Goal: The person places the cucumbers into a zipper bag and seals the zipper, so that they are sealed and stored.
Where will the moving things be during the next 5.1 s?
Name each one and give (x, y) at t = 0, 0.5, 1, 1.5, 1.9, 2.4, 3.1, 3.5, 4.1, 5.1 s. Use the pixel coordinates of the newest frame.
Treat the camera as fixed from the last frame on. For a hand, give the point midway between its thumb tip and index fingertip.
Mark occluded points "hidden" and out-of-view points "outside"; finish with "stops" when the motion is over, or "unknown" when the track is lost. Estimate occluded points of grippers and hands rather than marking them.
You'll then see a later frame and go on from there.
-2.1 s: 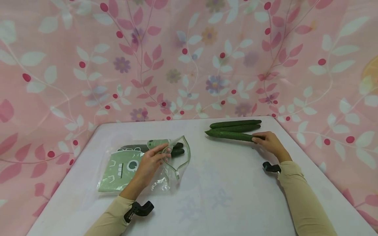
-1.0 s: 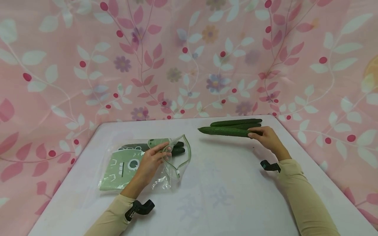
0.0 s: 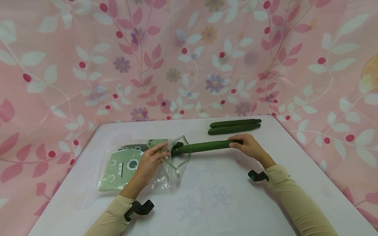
green cucumber: (206, 146) (194, 152) (183, 154) (177, 156) (176, 158) (176, 158) (173, 157) (166, 157) (156, 159) (153, 161)
right hand: (227, 143) (214, 148) (202, 150) (194, 152) (194, 156) (202, 156) (197, 153) (188, 154) (177, 155) (178, 157)

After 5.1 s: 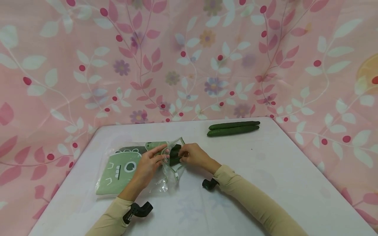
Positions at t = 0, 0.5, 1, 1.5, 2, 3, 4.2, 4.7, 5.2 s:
green cucumber: (233, 131) (233, 131) (233, 131) (233, 131) (233, 131) (234, 135) (227, 133) (214, 141) (200, 149)
right hand: (177, 159) (179, 160) (197, 145) (232, 127) (246, 127) (249, 134) (243, 134) (231, 141) (221, 147)

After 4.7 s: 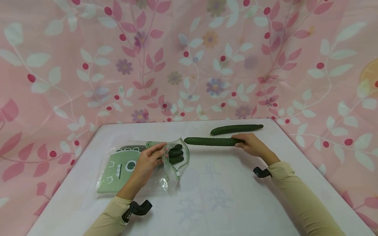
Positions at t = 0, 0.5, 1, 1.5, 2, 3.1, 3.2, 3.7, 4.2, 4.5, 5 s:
green cucumber: (216, 142) (202, 149) (193, 154) (190, 155) (184, 161) (169, 165) (169, 165) (171, 168) (173, 167) (173, 168) (169, 168)
right hand: (232, 142) (222, 148) (212, 151) (209, 153) (205, 156) (185, 161) (185, 161) (188, 165) (196, 163) (197, 164) (194, 162)

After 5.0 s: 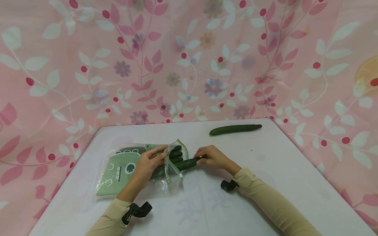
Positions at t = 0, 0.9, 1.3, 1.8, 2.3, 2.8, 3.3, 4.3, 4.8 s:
green cucumber: (168, 168) (157, 170) (154, 171) stops
right hand: (193, 162) (177, 163) (173, 165) (173, 166) (187, 152) (221, 134) (245, 124) (254, 133) (256, 133)

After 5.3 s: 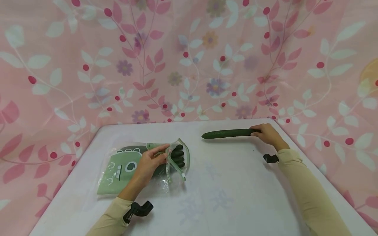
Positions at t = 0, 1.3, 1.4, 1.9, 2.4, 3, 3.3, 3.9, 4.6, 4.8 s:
green cucumber: (232, 133) (216, 141) (215, 141) (208, 149) (197, 156) (187, 162) (181, 164) (171, 172) (174, 177) (174, 177)
right hand: (250, 132) (235, 138) (234, 138) (226, 145) (216, 151) (205, 154) (200, 156) (192, 163) (197, 167) (196, 168)

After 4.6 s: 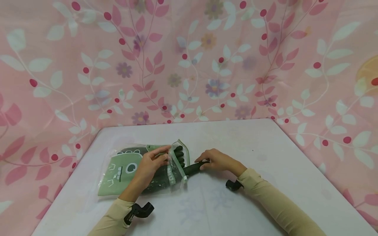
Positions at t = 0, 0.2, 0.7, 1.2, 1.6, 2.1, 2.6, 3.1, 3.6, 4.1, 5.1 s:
green cucumber: (174, 177) (173, 177) (167, 177) (161, 178) (159, 179) stops
left hand: (168, 151) (168, 152) (168, 152) (168, 152) (168, 152) (168, 152) (168, 153) (169, 153) (168, 153) (169, 153) (176, 162)
right hand: (196, 168) (196, 168) (192, 168) (183, 169) (181, 171) (189, 173) (185, 174) (182, 174) (185, 149) (176, 141) (185, 142)

